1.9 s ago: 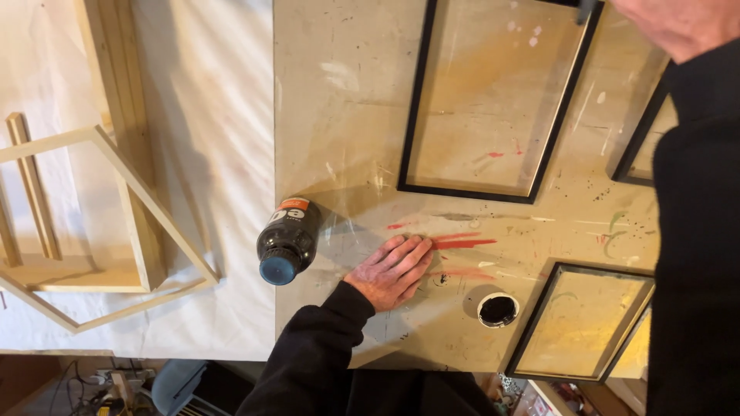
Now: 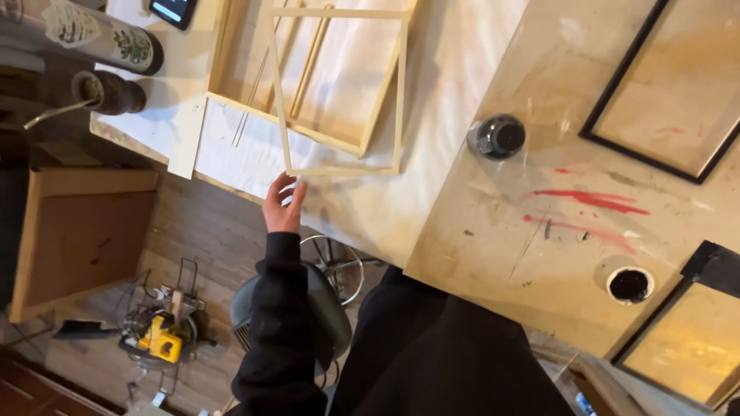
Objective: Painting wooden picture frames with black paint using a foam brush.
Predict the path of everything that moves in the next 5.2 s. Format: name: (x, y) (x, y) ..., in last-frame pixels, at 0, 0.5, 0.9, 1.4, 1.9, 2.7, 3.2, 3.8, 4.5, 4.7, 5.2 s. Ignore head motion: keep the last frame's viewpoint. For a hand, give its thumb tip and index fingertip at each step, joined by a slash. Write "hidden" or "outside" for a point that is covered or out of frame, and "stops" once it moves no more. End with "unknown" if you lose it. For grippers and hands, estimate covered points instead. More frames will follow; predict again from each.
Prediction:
unpainted light wooden picture frame: (341, 92) (318, 127) (478, 335) (608, 322) (602, 315) (585, 321) (584, 316) (585, 313) (599, 303) (603, 305) (605, 306)
foam brush with wooden handle: hidden outside (710, 351) (680, 313) (671, 308) (543, 304) (534, 302) (564, 284) (607, 278) (613, 263) (608, 244)
left hand: (299, 190)/(279, 177) (274, 221)/(265, 214) outside (526, 384)/(525, 386) (527, 381)/(531, 376) (522, 369)/(532, 362) (517, 365)/(527, 356) stops

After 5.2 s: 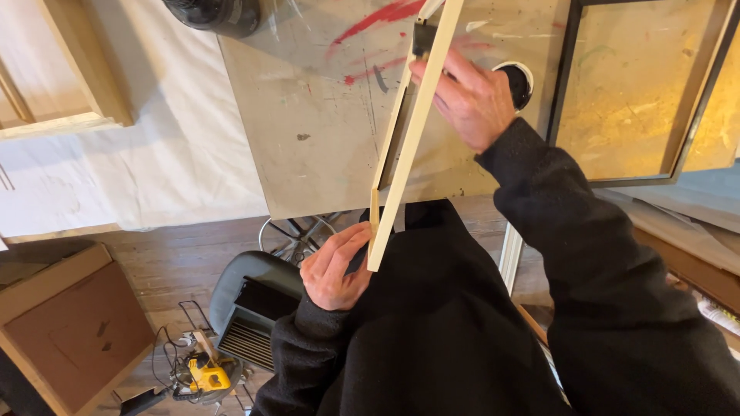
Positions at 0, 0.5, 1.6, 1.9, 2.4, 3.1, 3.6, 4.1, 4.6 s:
unpainted light wooden picture frame: (410, 127) (409, 128) (407, 135) (404, 139) (406, 138) (399, 124) (397, 170) (398, 177) (396, 168)
foam brush with wooden handle: (424, 58) (414, 91) (401, 199) (402, 176) (453, 88) (503, 99) (443, 136) (424, 147) (418, 143)
left hand: (373, 246)/(365, 228) (371, 245)/(365, 229) (371, 241)/(367, 227) (371, 242)/(367, 228) (368, 243)/(366, 229) (370, 248)/(371, 233) (378, 224)/(388, 177) (389, 195)/(397, 155) (393, 182)/(395, 140)
right hand: (421, 86)/(419, 71) (421, 117)/(413, 101) (418, 202)/(407, 190) (405, 179)/(404, 172) (443, 90)/(443, 88) (505, 97)/(500, 92) (440, 137)/(441, 130) (412, 162)/(414, 151) (408, 157)/(409, 144)

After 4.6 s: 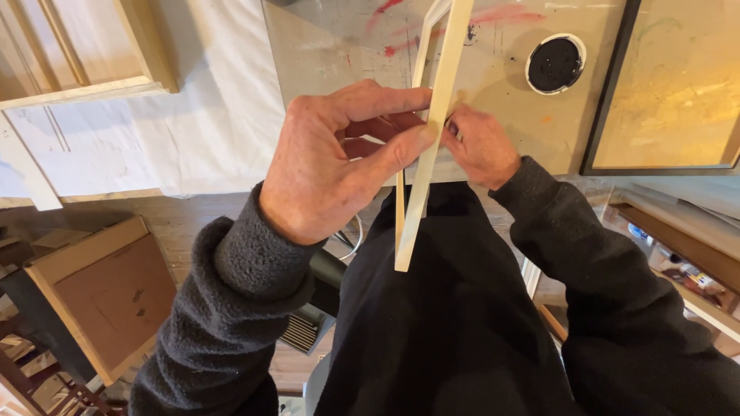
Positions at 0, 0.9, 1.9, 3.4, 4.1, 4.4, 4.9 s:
unpainted light wooden picture frame: (430, 127) (425, 109) (412, 107) (417, 110) (415, 116) stops
foam brush with wooden handle: (450, 119) (460, 80) (448, 77) (428, 67) (425, 191) (442, 136) (539, 47)
left hand: (426, 140)/(431, 99) (418, 139)/(415, 92) (408, 137)/(402, 87) (411, 137)/(405, 90) (410, 141)/(404, 92) stops
right hand: (438, 133)/(440, 120) (452, 97)/(454, 88) (452, 86)/(448, 73) (442, 104)/(429, 83) (444, 186)/(415, 174) (438, 144)/(437, 133) (544, 42)/(531, 43)

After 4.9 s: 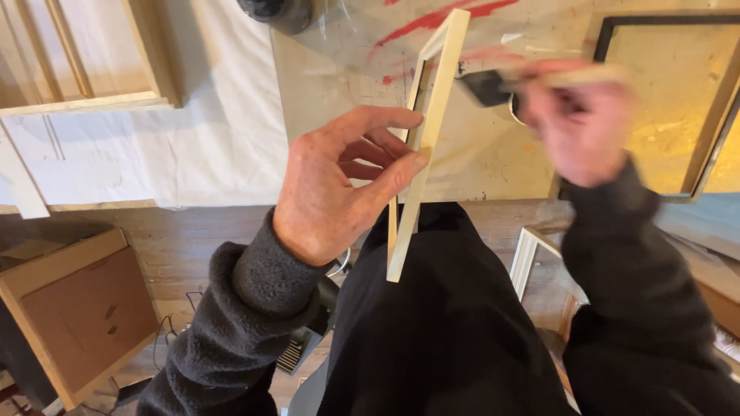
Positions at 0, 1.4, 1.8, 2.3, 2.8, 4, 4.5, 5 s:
unpainted light wooden picture frame: (424, 141) (434, 152) (418, 124) (408, 153) (411, 156) (406, 149) (408, 145) (408, 142)
foam brush with wooden handle: (532, 82) (558, 47) (692, 40) (441, 164) (429, 179) (451, 111) (444, 126) (439, 121)
left hand: (421, 160)/(416, 119) (395, 228)/(395, 216) (386, 226)/(391, 202) (390, 196)/(396, 177) (398, 196)/(400, 177) (392, 194)/(395, 175) stops
right hand: (536, 78)/(525, 78) (483, 57)/(538, 5) (700, 47)/(700, 38) (432, 162)/(436, 160) (414, 182)/(418, 170) (436, 117)/(440, 116) (441, 123)/(444, 124) (440, 116)/(444, 117)

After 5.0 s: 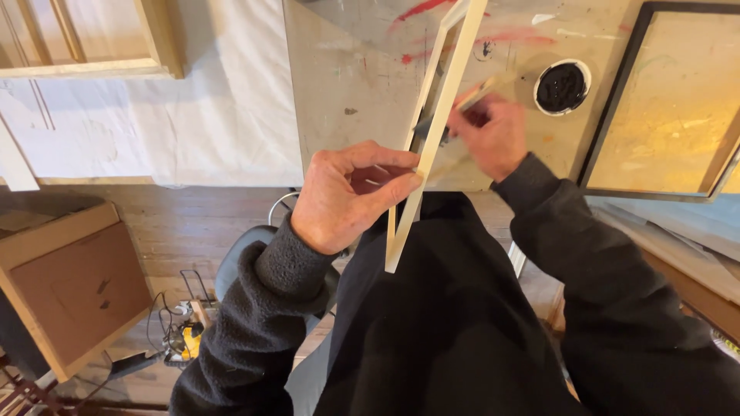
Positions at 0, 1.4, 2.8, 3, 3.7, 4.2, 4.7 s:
foam brush with wooden handle: (454, 110) (454, 73) (450, 70) (445, 125) (445, 109) (460, 156) (463, 115)
right hand: (455, 104)/(460, 105) (452, 86)/(450, 75) (451, 87)/(446, 76) (451, 128)/(445, 122) (451, 130)/(445, 122) (435, 165)/(436, 158) (453, 121)/(457, 118)

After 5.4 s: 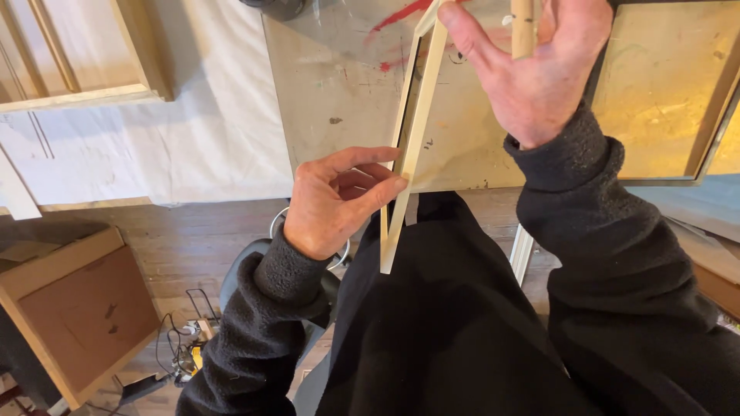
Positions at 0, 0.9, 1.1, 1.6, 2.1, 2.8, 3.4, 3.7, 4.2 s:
unpainted light wooden picture frame: (412, 129) (423, 145) (432, 139) (429, 145) (431, 138) (424, 143) (420, 132) (417, 125) (417, 123)
foam brush with wooden handle: (521, 17) (476, 25) (529, 21) (666, 10) (483, 129) (440, 141) (437, 152) (445, 91) (435, 118)
left hand: (398, 185)/(397, 157) (389, 242)/(389, 228) (392, 242)/(393, 232) (390, 234)/(394, 214) (408, 196)/(415, 175) (407, 184)/(412, 165) (405, 182)/(409, 162) (401, 180)/(405, 162) (399, 178)/(404, 159)
right hand: (450, 30)/outside (420, 30)/outside unknown

